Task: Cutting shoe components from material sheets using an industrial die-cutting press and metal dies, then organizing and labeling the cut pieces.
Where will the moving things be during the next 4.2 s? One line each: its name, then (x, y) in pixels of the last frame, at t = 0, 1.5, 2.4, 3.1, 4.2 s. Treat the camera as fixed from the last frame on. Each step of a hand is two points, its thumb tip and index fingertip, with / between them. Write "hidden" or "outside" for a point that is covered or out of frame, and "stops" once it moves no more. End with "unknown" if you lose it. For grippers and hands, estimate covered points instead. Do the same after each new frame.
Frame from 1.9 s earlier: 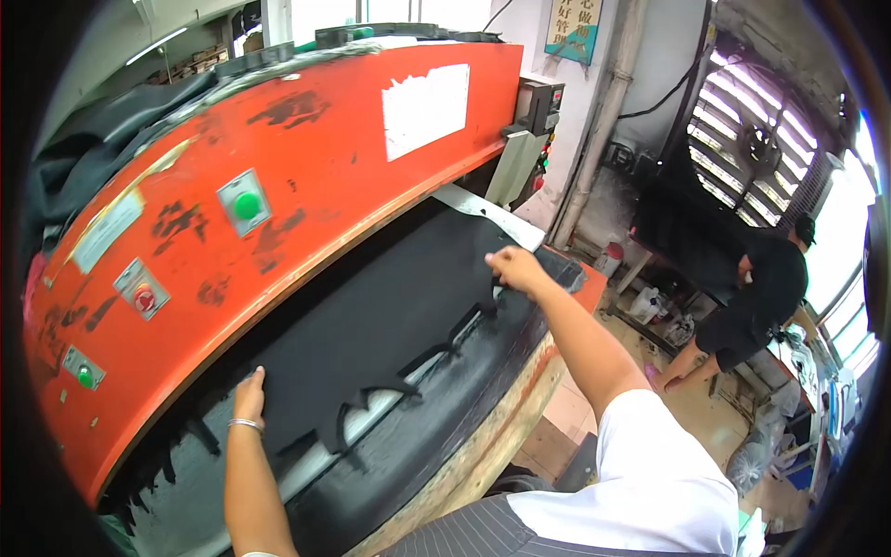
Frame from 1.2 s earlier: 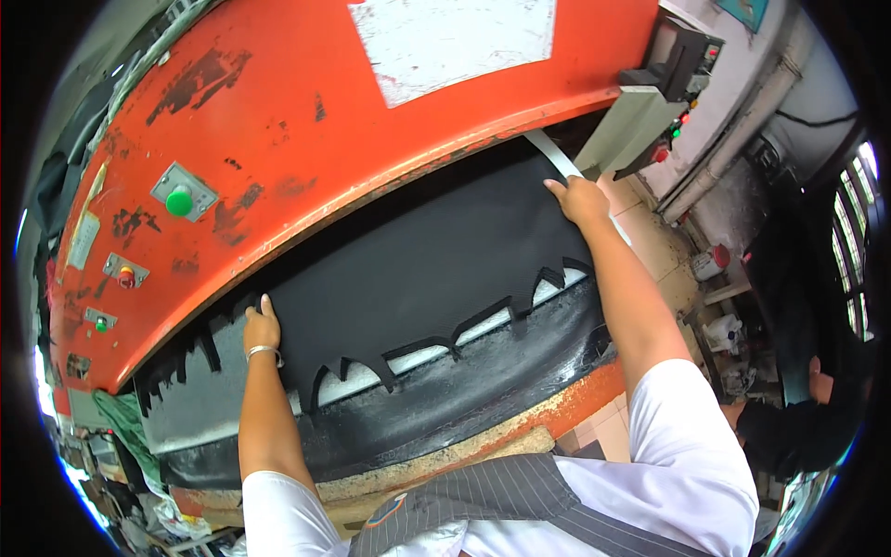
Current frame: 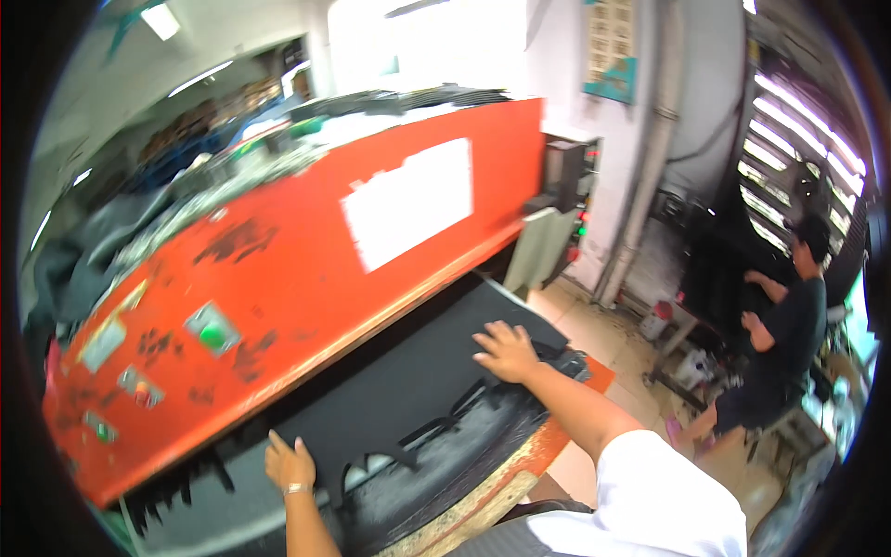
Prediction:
large black material sheet: (406, 373) (382, 398) stops
left hand: (299, 444)/(269, 435) (402, 421)/(375, 403) outside unknown
right hand: (477, 360)/(478, 335) (572, 181)/(571, 162) outside/(321, 556) outside outside

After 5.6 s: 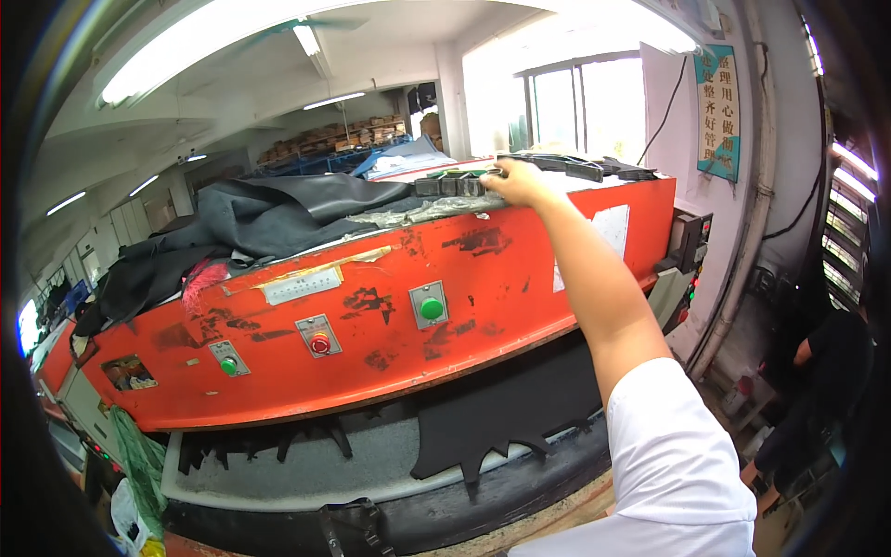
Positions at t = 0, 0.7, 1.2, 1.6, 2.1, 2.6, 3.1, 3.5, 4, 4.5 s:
wavy metal cutting die with crossbars: (355, 529) (349, 536) outside outside outside (415, 526) outside outside outside outside
dark metal cutting die: (546, 166) (527, 153) (521, 157) (516, 160) (510, 164) (510, 164) hidden hidden hidden hidden
white cloth sheet: (568, 182) (568, 182) (579, 176) (588, 171) (599, 165) (485, 381) (414, 479) (402, 482) (371, 512) outside
left hand: outside outside outside outside outside (386, 542)/(409, 532) outside outside outside outside
right hand: (482, 177)/(495, 165) (545, 157)/(556, 155) unknown

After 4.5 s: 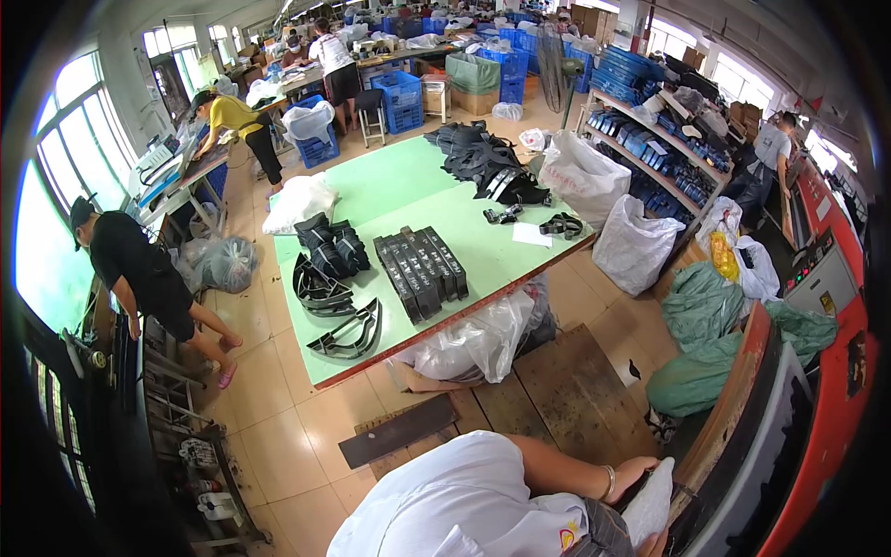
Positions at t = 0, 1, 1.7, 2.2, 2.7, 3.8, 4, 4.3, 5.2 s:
wavy metal cutting die with crossbars: (633, 492) (648, 494) (644, 502) (664, 509) (681, 550) hidden outside hidden hidden
white cloth sheet: (649, 504) (684, 484) (655, 530) hidden hidden hidden hidden hidden hidden
left hand: (660, 463)/(661, 479) (661, 469)/(657, 484) (665, 460)/(651, 482) (658, 466)/(646, 478) (663, 523)/(656, 522) outside outside outside outside
right hand: (664, 525)/(673, 521) (687, 516)/(689, 511) outside unknown

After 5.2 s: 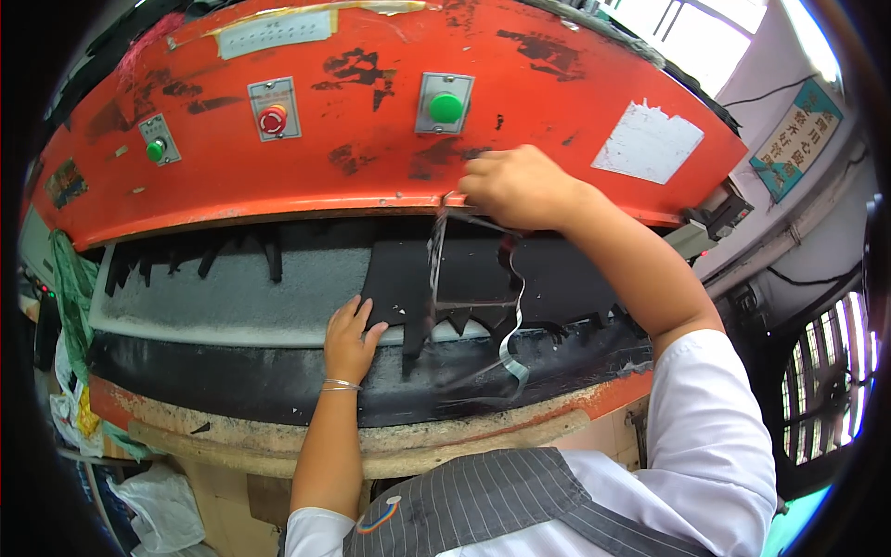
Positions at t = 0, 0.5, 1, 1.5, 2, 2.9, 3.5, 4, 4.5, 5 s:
large black material sheet: (508, 278) (508, 278) (508, 278) (508, 278) (508, 278) (501, 286) (499, 277) (481, 271) stops
wavy metal cutting die with crossbars: (473, 299) (464, 267) (460, 272) (462, 272) (462, 269) (460, 268) (460, 268) (449, 267) (449, 267) (448, 290)
left hand: (383, 326)/(368, 302) (382, 324)/(362, 299) (382, 324)/(359, 299) (382, 320)/(358, 297) (366, 317)/(346, 294) (366, 242)/(352, 251) (350, 240)/(339, 241) (394, 315)/(370, 290) (388, 307)/(366, 287) (337, 300)/(317, 288)
right hand: (479, 211)/(479, 203) (532, 271)/(536, 273) (517, 260)/(524, 263) (524, 318)/(535, 272) (513, 315)/(527, 273) (607, 249)/(621, 254) (596, 240)/(616, 228) (527, 306)/(548, 259) (523, 306)/(540, 259) (529, 310)/(552, 274)

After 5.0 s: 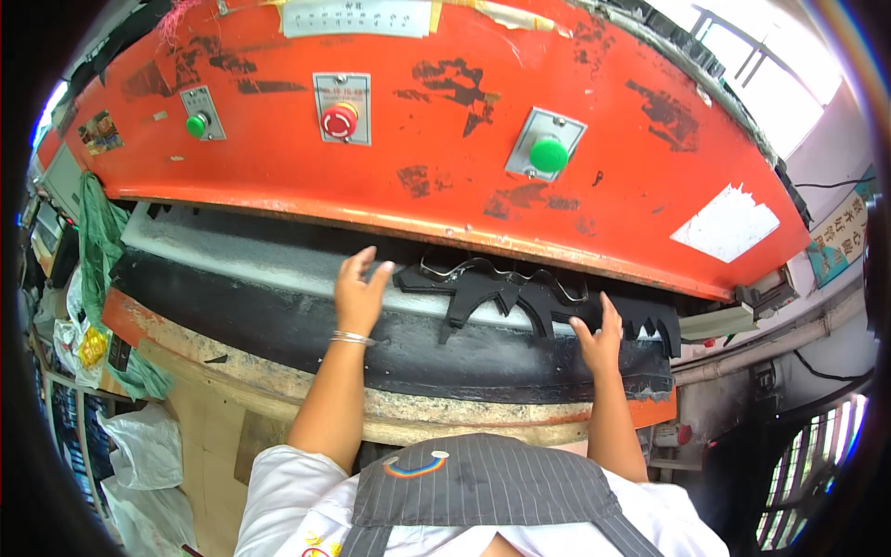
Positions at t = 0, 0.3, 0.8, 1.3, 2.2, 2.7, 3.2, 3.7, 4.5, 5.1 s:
wavy metal cutting die with crossbars: (504, 276) (504, 276) (504, 276) (504, 276) (504, 276) (504, 276) (504, 276) (487, 341) (558, 272) (545, 295)
stack of black cut shoe pieces: hidden hidden hidden hidden hidden hidden hidden (496, 343) (494, 266) (500, 338)
left hand: (390, 266)/(372, 248) (348, 177)/(324, 159) (352, 147)/(348, 111) (192, 121)/(161, 118) (459, 383)/(457, 370) (464, 372)/(452, 365) (442, 431)/(429, 428) (415, 391)/(413, 380) (465, 324)/(461, 298) (511, 347)/(516, 346)
right hand: (572, 320)/(604, 292) (566, 262)/(590, 229) (553, 190)/(583, 160) (552, 186)/(584, 156) (502, 389)/(510, 366) (500, 381)/(511, 364) (511, 440)/(513, 420) (523, 396)/(531, 361) (592, 376)/(592, 360) (585, 385)/(579, 369)

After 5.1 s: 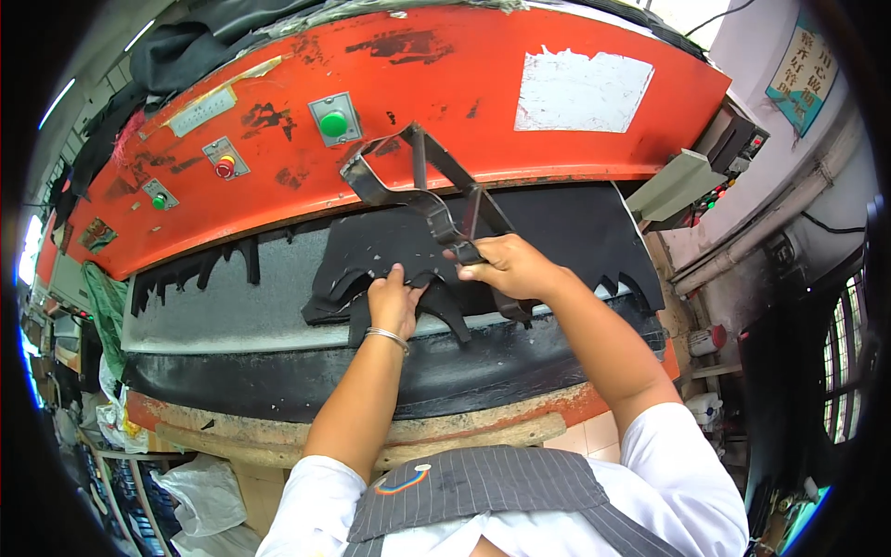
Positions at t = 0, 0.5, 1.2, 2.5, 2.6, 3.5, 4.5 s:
wavy metal cutting die with crossbars: (439, 209) (515, 379) (487, 349) stops
stack of black cut shoe pieces: (390, 253) (422, 246) (432, 220) (247, 328) hidden hidden (271, 298)
left hand: (409, 261)/(422, 260) (408, 251)/(396, 223) (405, 233)/(395, 190) (232, 318)/(229, 324) (232, 318)/(218, 328) (356, 353)/(313, 346) (332, 312)/(293, 302)
right hand: (468, 276)/(468, 264) (552, 415)/(554, 404) (493, 217)/(506, 191) (547, 201)/(557, 171) (623, 183)/(636, 162) (744, 168)/(752, 164) (754, 194)/(753, 183)

